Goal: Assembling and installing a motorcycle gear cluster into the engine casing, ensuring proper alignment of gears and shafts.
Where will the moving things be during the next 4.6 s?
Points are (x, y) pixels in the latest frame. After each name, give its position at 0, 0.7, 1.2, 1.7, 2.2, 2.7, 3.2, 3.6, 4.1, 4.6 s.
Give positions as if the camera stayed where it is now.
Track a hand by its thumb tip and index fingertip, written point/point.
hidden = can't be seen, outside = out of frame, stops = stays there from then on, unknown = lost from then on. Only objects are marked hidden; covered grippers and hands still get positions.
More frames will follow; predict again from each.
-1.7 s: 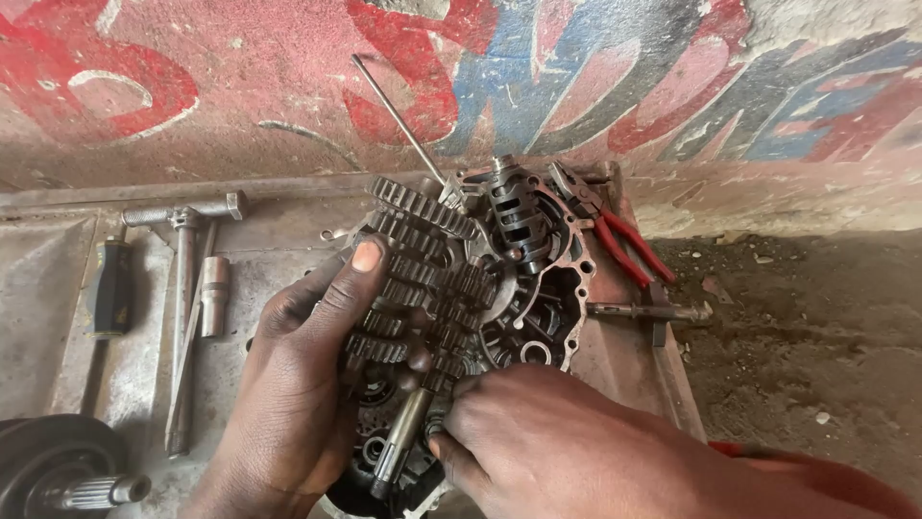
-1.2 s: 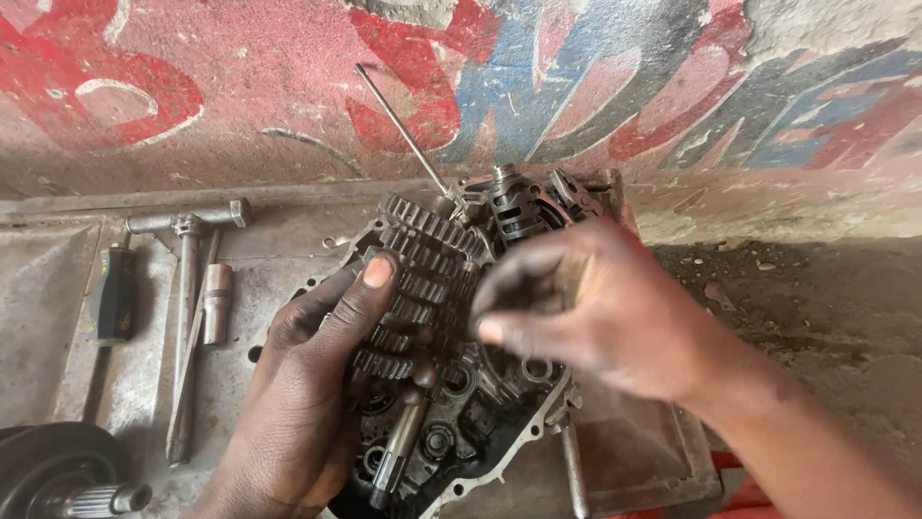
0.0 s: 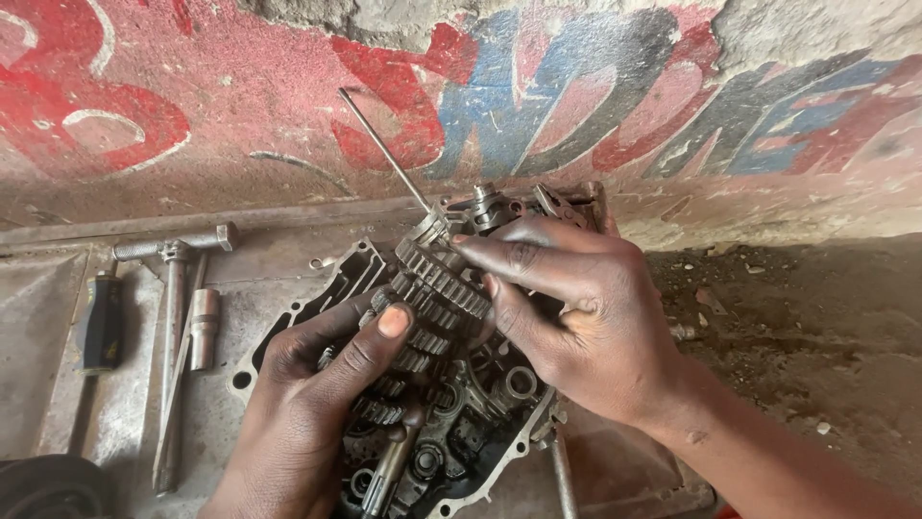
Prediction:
shaft with large gears: (415, 334) (414, 334) (433, 311) (438, 312) (455, 310) (442, 337) (433, 347) (422, 339) (359, 343) (339, 351)
left hand: (406, 302)/(438, 306) (389, 309)/(433, 321) (376, 353)/(437, 285) (407, 351)/(448, 282) (401, 382)/(448, 286) (426, 420)/(384, 262) (438, 409)/(428, 273) (469, 329)/(470, 244) (270, 318)/(348, 287) (237, 299)/(363, 265)
right hand: (486, 297)/(453, 260) (482, 311)/(443, 249) (452, 321)/(446, 240) (446, 397)/(456, 223) (486, 387)/(471, 219) (477, 423)/(442, 241) (464, 420)/(423, 255) (476, 383)/(409, 268) (611, 264)/(542, 258) (444, 383)/(446, 264)

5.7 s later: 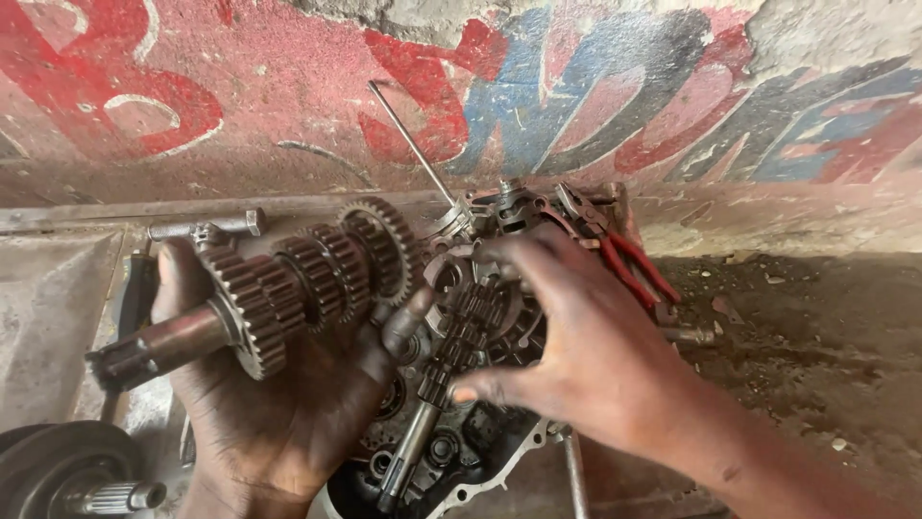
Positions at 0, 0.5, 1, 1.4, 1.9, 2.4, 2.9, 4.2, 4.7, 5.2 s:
shaft with large gears: (285, 296) (280, 294) (282, 289) (286, 290) (354, 312) (377, 323) (355, 328) hidden hidden hidden
shaft with small gears: (449, 360) (449, 360) (449, 360) (449, 360) (449, 360) (449, 360) (429, 362) (440, 337) (433, 335) (458, 339)
left hand: (160, 253)/(290, 226) (162, 252)/(278, 223) (173, 251)/(266, 235) (178, 246)/(267, 225) (279, 258)/(351, 251) (320, 264)/(394, 251) (276, 260)/(388, 254) unknown
right hand: (458, 401)/(475, 259) (412, 416)/(475, 274) (415, 421)/(458, 262) (443, 431)/(458, 262) (432, 436)/(463, 273) (431, 429)/(457, 271) (431, 424)/(474, 259) (483, 378)/(467, 232) (478, 368)/(446, 242) (512, 362)/(466, 237)

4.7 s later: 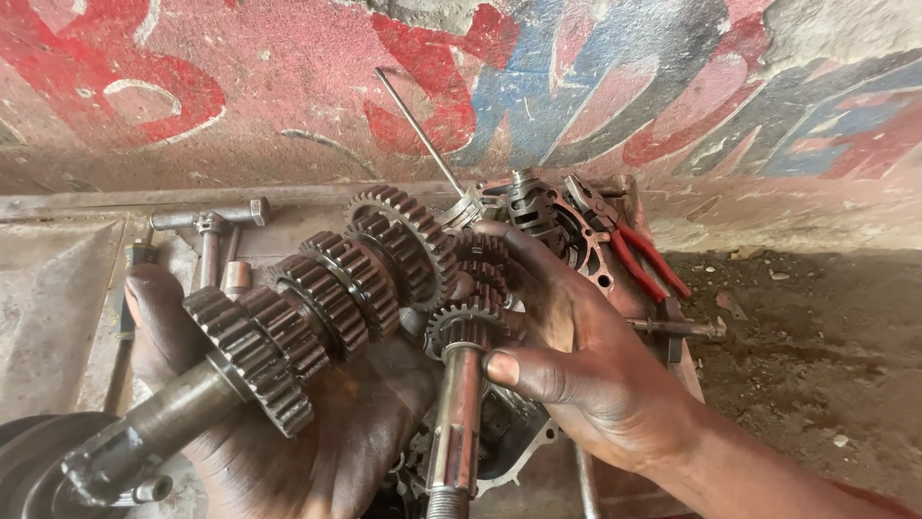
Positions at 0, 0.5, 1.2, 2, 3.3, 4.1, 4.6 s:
shaft with large gears: hidden hidden (401, 349) (444, 372) (471, 359) (460, 364) (455, 366)
shaft with small gears: (465, 326) (497, 325) (511, 369) (530, 380) (549, 376) (549, 373) (536, 370)
right hand: (500, 363)/(462, 233) (538, 356)/(485, 228) (563, 434)/(480, 243) (540, 449)/(496, 248) (577, 402)/(502, 245) (571, 397)/(490, 247) (576, 386)/(485, 249)

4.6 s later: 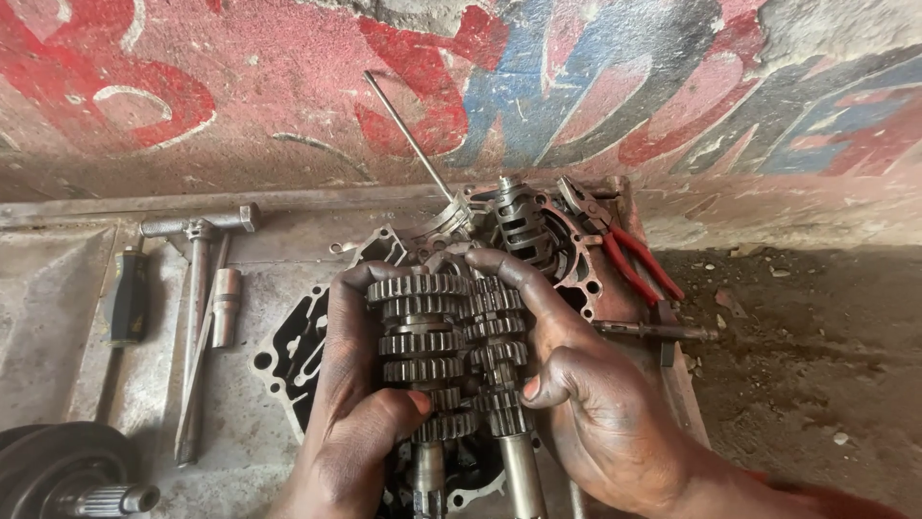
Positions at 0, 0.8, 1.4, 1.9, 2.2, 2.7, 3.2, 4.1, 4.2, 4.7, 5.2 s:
shaft with small gears: (501, 378) (504, 376) (503, 375) (499, 377) (499, 378) (503, 380) (501, 381) (505, 382) (505, 380) (507, 381) (481, 379)
left hand: (416, 410)/(416, 296) (425, 404)/(423, 303) (438, 393)/(428, 290) (419, 397)/(426, 296) (419, 400)/(428, 294) (426, 405)/(424, 306) (428, 408)/(421, 304) (436, 401)/(429, 308) (436, 397)/(433, 306) (441, 411)/(428, 316) (419, 391)/(412, 292)
right hand: (541, 393)/(456, 254) (532, 392)/(458, 256) (527, 389)/(459, 261) (524, 395)/(451, 266) (521, 393)/(451, 266) (523, 388)/(455, 262) (524, 390)/(452, 266) (522, 389)/(452, 265) (522, 389)/(451, 264) (531, 388)/(455, 265) (508, 399)/(440, 258)

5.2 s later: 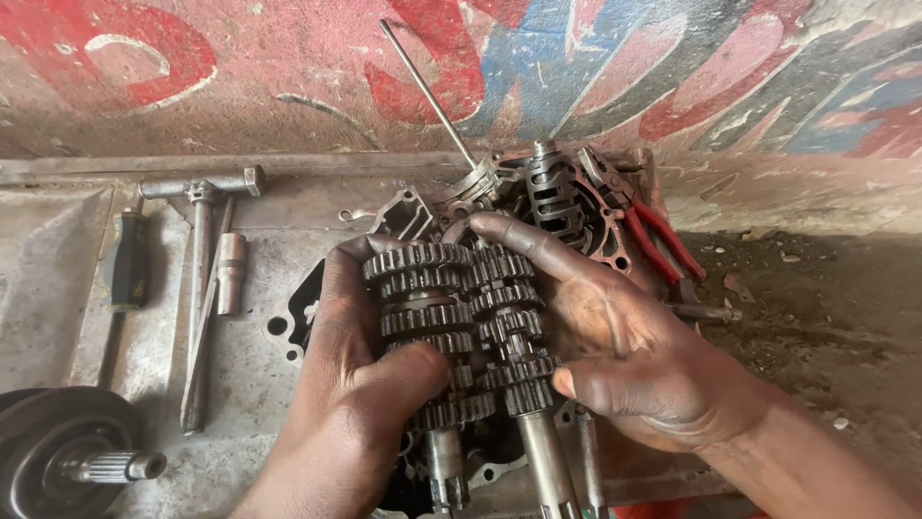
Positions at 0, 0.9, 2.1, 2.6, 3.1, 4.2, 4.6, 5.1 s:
shaft with large gears: (431, 349) (426, 353) (432, 356) (427, 360) (431, 361) (436, 368) stops
shaft with small gears: (519, 353) (519, 354) (507, 363) (500, 368) (504, 367) (500, 375) stops
left hand: (441, 366)/(432, 261) (441, 366)/(431, 255) (436, 354)/(415, 284) (428, 353)/(419, 284) (430, 357)/(425, 283) (430, 320)/(424, 290) (437, 312)/(426, 296) (428, 298)/(426, 291)
right hand: (562, 375)/(467, 223) (518, 394)/(478, 222) (585, 278)/(465, 222) (562, 301)/(458, 239) (609, 281)/(451, 237) (613, 292)/(462, 244) (604, 289)/(473, 247) (594, 286)/(459, 248)

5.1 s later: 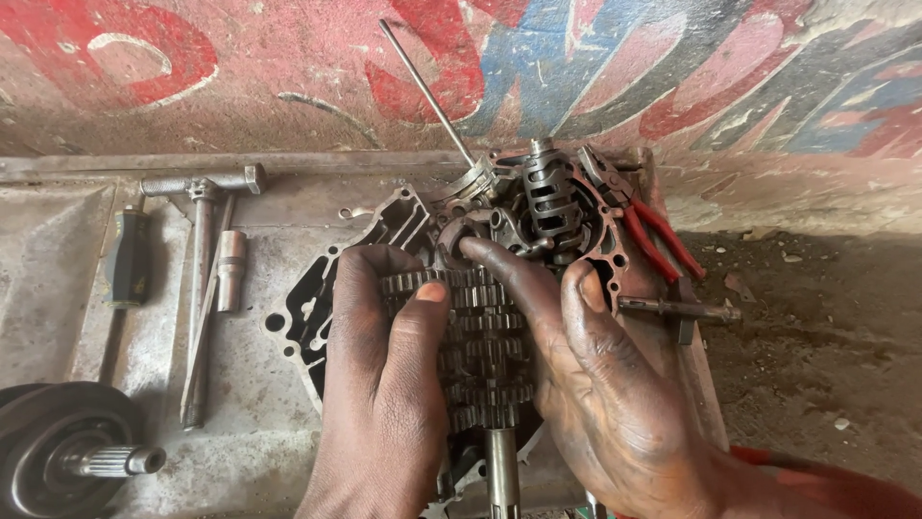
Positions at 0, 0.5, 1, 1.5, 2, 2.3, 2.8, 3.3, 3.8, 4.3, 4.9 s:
shaft with large gears: (435, 363) (437, 363) (435, 363) (429, 358) (437, 362) (437, 365) (437, 364) (442, 363) (439, 364) (419, 347) (421, 349)
shaft with small gears: (494, 369) (497, 368) (496, 369) (502, 361) (503, 366) (501, 368) (495, 371) (495, 372) (496, 371) (485, 351) (487, 344)
left hand: (427, 295)/(425, 287) (417, 289)/(426, 298) (419, 293)/(429, 295) (408, 293)/(418, 274) (430, 299)/(440, 281) (428, 295)/(438, 288) (419, 294)/(439, 287) (413, 290)/(440, 300) (430, 293)/(435, 292) (503, 308)/(407, 269) (428, 285)/(406, 272)
right hand: (590, 281)/(457, 244) (590, 277)/(458, 247) (589, 277)/(464, 241) (659, 241)/(452, 228) (643, 285)/(464, 232) (711, 282)/(531, 204) (693, 295)/(492, 217) (697, 312)/(524, 220) (699, 265)/(484, 211) (678, 268)/(518, 186) (466, 372)/(489, 208)

